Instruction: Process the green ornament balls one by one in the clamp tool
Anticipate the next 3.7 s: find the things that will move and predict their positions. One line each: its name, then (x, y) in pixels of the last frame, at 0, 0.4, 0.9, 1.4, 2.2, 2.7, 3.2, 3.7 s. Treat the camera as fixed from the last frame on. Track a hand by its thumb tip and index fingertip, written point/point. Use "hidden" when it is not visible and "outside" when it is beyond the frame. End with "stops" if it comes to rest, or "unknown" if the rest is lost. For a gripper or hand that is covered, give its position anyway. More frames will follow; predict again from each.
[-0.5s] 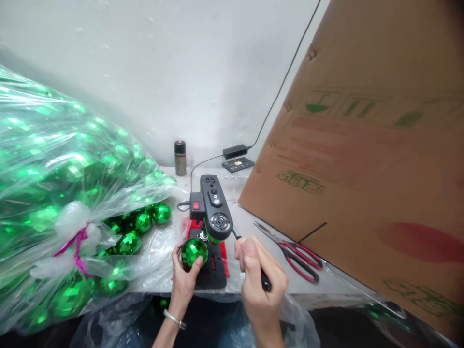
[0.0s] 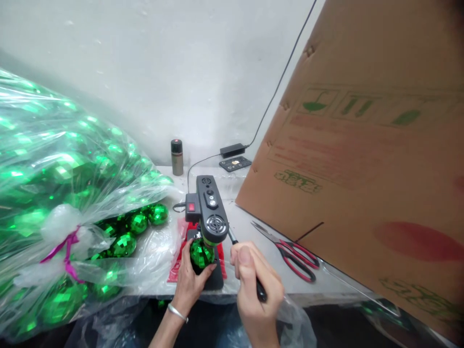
left hand: (210, 261)/(192, 240) (200, 259)/(186, 241) (202, 258)/(189, 239) (211, 269)/(196, 244) stops
right hand: (242, 252)/(235, 279) (242, 248)/(239, 278) (241, 249)/(240, 279) (241, 257)/(233, 278) (241, 266)/(231, 289) (242, 266)/(231, 288) (243, 266)/(231, 287) (243, 266)/(233, 291)

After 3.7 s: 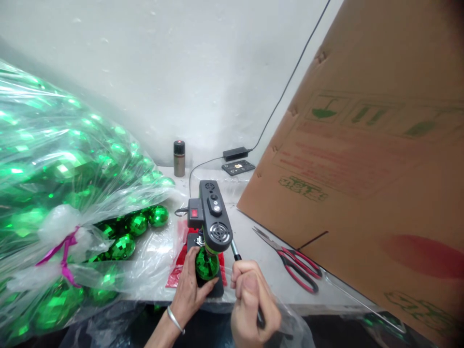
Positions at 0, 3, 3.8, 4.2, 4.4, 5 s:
green faceted ornament ball: (158, 217) (156, 213) (183, 269) (201, 266) (205, 266) (205, 264)
black-gripped metal press lever: (248, 288) (246, 282) (254, 277) stops
left hand: (209, 275)/(197, 249) (166, 206)/(158, 204) (181, 263)/(173, 251) (205, 273)/(193, 247) (209, 272)/(197, 247) (212, 273)/(196, 244)
right hand: (246, 276)/(235, 302) (243, 267)/(233, 286) (246, 258)/(238, 286) (246, 261)/(236, 287) (246, 258)/(239, 286) (246, 257)/(240, 285)

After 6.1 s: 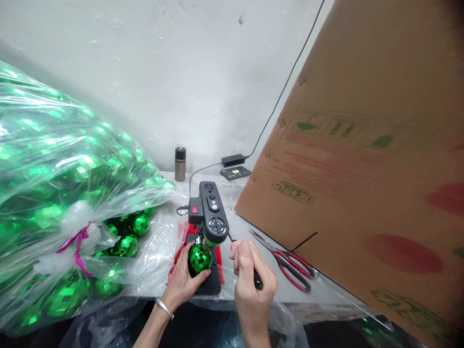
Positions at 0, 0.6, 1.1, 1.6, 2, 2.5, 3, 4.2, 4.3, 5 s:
green faceted ornament ball: (200, 258) (205, 261) (206, 261) (206, 260) (205, 260) (205, 260) (205, 261) (158, 286) (158, 286) hidden
green faceted ornament ball: (141, 223) (141, 223) (141, 223) (141, 223) (141, 223) (141, 223) (141, 223) (137, 219) (139, 219) (169, 248)
black-gripped metal press lever: (247, 263) (247, 268) (243, 276) (242, 277) (242, 278) (241, 277) (237, 279) (239, 272) stops
left hand: (205, 270)/(195, 244) (209, 275)/(201, 247) (209, 276)/(201, 247) (208, 276)/(201, 247) (208, 275)/(201, 247) (208, 275)/(202, 247) (209, 275)/(203, 247) (142, 221)/(136, 218) (143, 218)/(135, 220) (157, 242)/(171, 240)
right hand: (242, 245)/(233, 270) (242, 251)/(230, 271) (239, 266)/(230, 287) (240, 269)/(229, 287) (239, 269)/(229, 286) (238, 269)/(229, 285) (235, 273)/(226, 290) (238, 256)/(228, 272) (236, 257)/(226, 271) (237, 258)/(230, 279)

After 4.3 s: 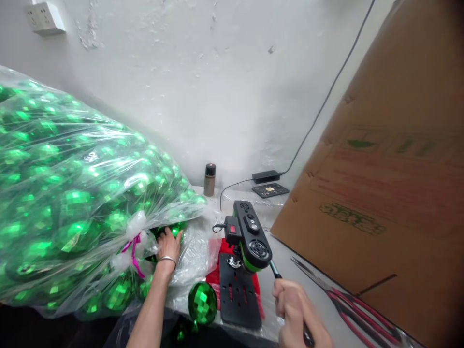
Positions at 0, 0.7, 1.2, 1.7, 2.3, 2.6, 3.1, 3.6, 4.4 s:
green faceted ornament ball: (175, 230) (206, 264) (234, 283) (234, 284) (233, 276) (240, 281) (239, 281) (247, 284) (246, 281)
black-gripped metal press lever: (291, 305) (295, 308) (296, 307) (298, 306) (301, 298) (301, 299) (300, 300) (300, 301) (294, 314)
left hand: (178, 230)/(170, 230) (194, 256)/(205, 256) (236, 292)/(220, 265) (235, 296)/(223, 266) (225, 271)/(222, 261) (237, 289)/(227, 263) (235, 289)/(228, 262) (246, 298)/(233, 266) (246, 301)/(234, 268)
right hand: (285, 287)/(272, 302) (287, 289)/(279, 312) (289, 289)/(279, 307) (292, 285)/(280, 304) (292, 275)/(285, 301) (292, 276)/(287, 307) (291, 278)/(289, 307) (291, 282)/(283, 305) (288, 303)/(275, 319)

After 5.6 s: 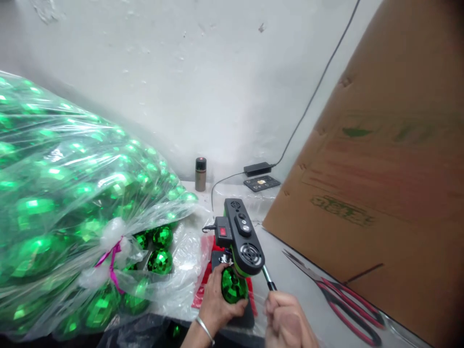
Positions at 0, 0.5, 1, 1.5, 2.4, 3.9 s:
green faceted ornament ball: (234, 284) (229, 286) outside hidden hidden hidden
green faceted ornament ball: (160, 262) (160, 262) (160, 262) (169, 266) (224, 282) (234, 288)
black-gripped metal press lever: (283, 314) (284, 312) (285, 310) (287, 316) (293, 316) (287, 317)

